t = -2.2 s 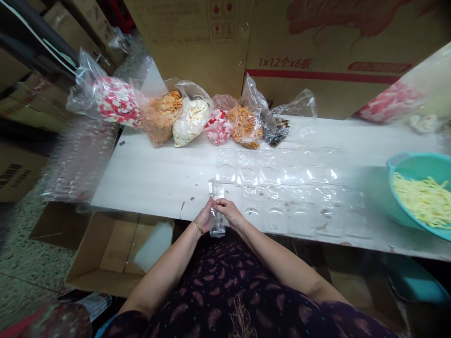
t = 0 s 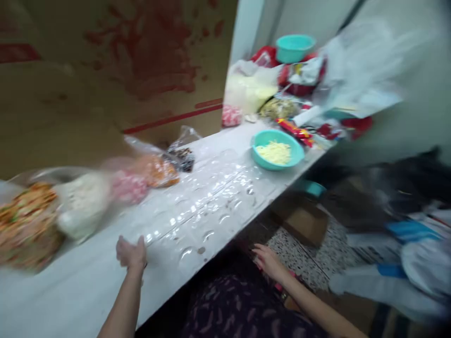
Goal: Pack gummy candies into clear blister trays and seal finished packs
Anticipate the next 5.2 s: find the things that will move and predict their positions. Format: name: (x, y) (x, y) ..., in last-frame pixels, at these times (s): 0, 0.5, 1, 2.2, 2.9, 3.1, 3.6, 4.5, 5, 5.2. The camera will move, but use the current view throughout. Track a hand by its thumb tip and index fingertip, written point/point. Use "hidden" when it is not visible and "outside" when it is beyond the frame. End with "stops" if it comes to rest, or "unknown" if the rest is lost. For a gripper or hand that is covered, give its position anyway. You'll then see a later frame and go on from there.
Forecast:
red and yellow printed package: (295, 132) (295, 132) (295, 132) (298, 135) (307, 130) (308, 129) (314, 130) (335, 117) hidden hidden
thick stack of clear blister trays: hidden hidden hidden hidden hidden (281, 119) (284, 115) (286, 179) (225, 233) (201, 243)
left hand: (147, 231)/(126, 232) (232, 212)/(224, 208) (267, 194)/(261, 192) (286, 135)/(275, 126) (282, 129)/(284, 117) (282, 124)/(285, 115) (279, 120)/(281, 108) (268, 196)/(271, 173) (213, 252)/(209, 230) (186, 274)/(192, 241)
right hand: (259, 257)/(252, 250) (277, 218)/(271, 213) (308, 217)/(303, 215) (314, 146)/(312, 146) (317, 145)/(313, 146) (317, 146)/(313, 147) (318, 146)/(315, 148) (292, 176)/(286, 172) (241, 224)/(249, 226) (230, 239)/(235, 241)

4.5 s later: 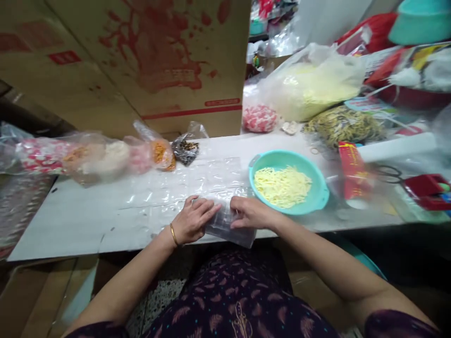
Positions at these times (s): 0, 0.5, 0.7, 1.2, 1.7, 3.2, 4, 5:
thick stack of clear blister trays: (230, 223) (121, 235) (104, 230) (98, 245) (59, 246) (53, 238) (63, 244) (70, 245)
left hand: (200, 228)/(220, 207) (100, 242)/(133, 223) (77, 243)/(118, 224) (76, 242)/(100, 232) (54, 240)/(78, 233) (53, 233)/(52, 229) (65, 240)/(66, 232) (72, 240)/(71, 234)
right hand: (234, 224)/(233, 215) (123, 237)/(133, 243) (113, 242)/(120, 247) (107, 224)/(106, 229) (46, 243)/(51, 242) (111, 216)/(112, 205) (66, 241)/(74, 239) (124, 233)/(130, 225)

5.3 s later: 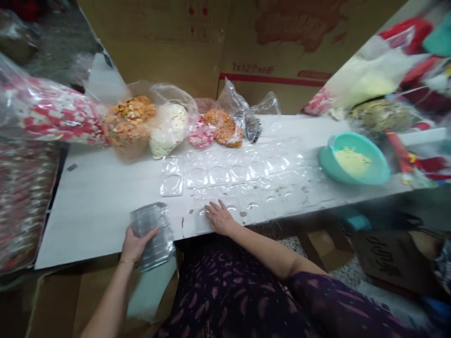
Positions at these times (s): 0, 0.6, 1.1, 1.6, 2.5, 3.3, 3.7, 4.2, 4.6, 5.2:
thick stack of clear blister trays: (153, 236) (154, 237) (155, 234) (143, 234) (139, 236) (139, 235) (126, 234) (87, 244) stops
thin stack of clear blister trays: hidden hidden hidden hidden hidden hidden (145, 223) (135, 196) (128, 215) (112, 242)
clear blister tray: hidden hidden hidden (178, 221) (167, 219) stops
clear blister tray: hidden hidden hidden hidden hidden hidden hidden hidden (145, 204) (149, 184)
left hand: (158, 228)/(144, 221) (158, 228)/(144, 221) (162, 227)/(141, 221) (149, 226)/(128, 225) (146, 229)/(127, 228) (146, 228)/(128, 228) (126, 227)/(109, 226) (126, 218)/(99, 208) (130, 210)/(126, 202) (115, 232)/(111, 225)
right hand: (206, 225)/(201, 217) (161, 233)/(162, 230) (162, 231)/(165, 230) (194, 220)/(193, 213) (147, 231)/(149, 229) (145, 231)/(147, 230) (149, 219)/(150, 221) (138, 196)/(140, 197) (149, 195)/(151, 197) (153, 186)/(151, 179)

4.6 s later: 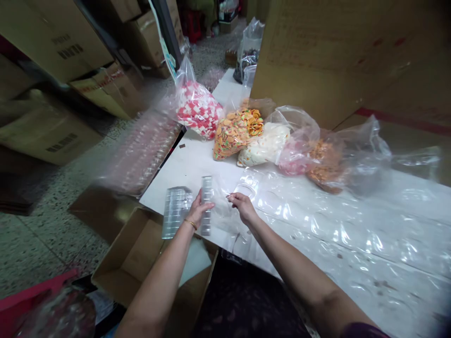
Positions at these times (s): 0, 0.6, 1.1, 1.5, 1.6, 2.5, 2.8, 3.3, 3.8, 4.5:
thin stack of clear blister trays: (206, 205) (192, 221) (202, 231) (204, 233) (208, 236) (183, 255) (165, 262) (154, 249) (192, 217) (192, 203)
clear blister tray: (224, 205) (226, 184) (226, 185) (226, 183) (226, 183) (226, 183) (226, 183) (226, 183) hidden hidden
clear blister tray: hidden hidden hidden hidden hidden (237, 245) (222, 222) (221, 222) hidden hidden
left hand: (211, 203)/(207, 192) (198, 217)/(194, 207) (205, 225)/(203, 218) (201, 221)/(208, 223) (204, 223)/(211, 227) (191, 248)/(188, 238) (171, 255)/(168, 245) (163, 239)/(152, 226) (197, 212)/(183, 197) (181, 216)/(166, 206)
right hand: (229, 198)/(229, 200) (228, 188)/(228, 180) (219, 194)/(219, 186) (203, 222)/(203, 220) (202, 236)/(202, 232) (238, 239)/(237, 240) (224, 223)/(222, 225) (215, 241)/(215, 229) (191, 238)/(192, 216) (188, 208)/(190, 210)

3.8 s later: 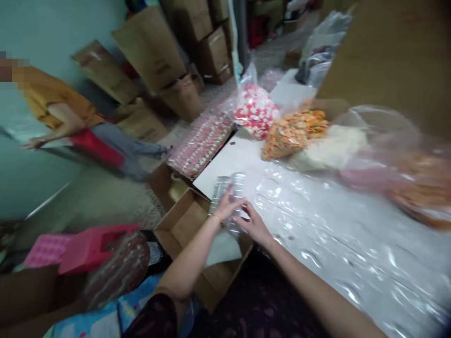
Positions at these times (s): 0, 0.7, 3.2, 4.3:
thick stack of clear blister trays: (221, 195) (223, 196) hidden (216, 180)
left hand: (242, 199)/(230, 184) (224, 202)/(212, 191) (323, 259)/(295, 228) (228, 269)/(211, 249)
right hand: (236, 218)/(238, 201) (231, 196)/(232, 199) outside (334, 304)/(336, 280)

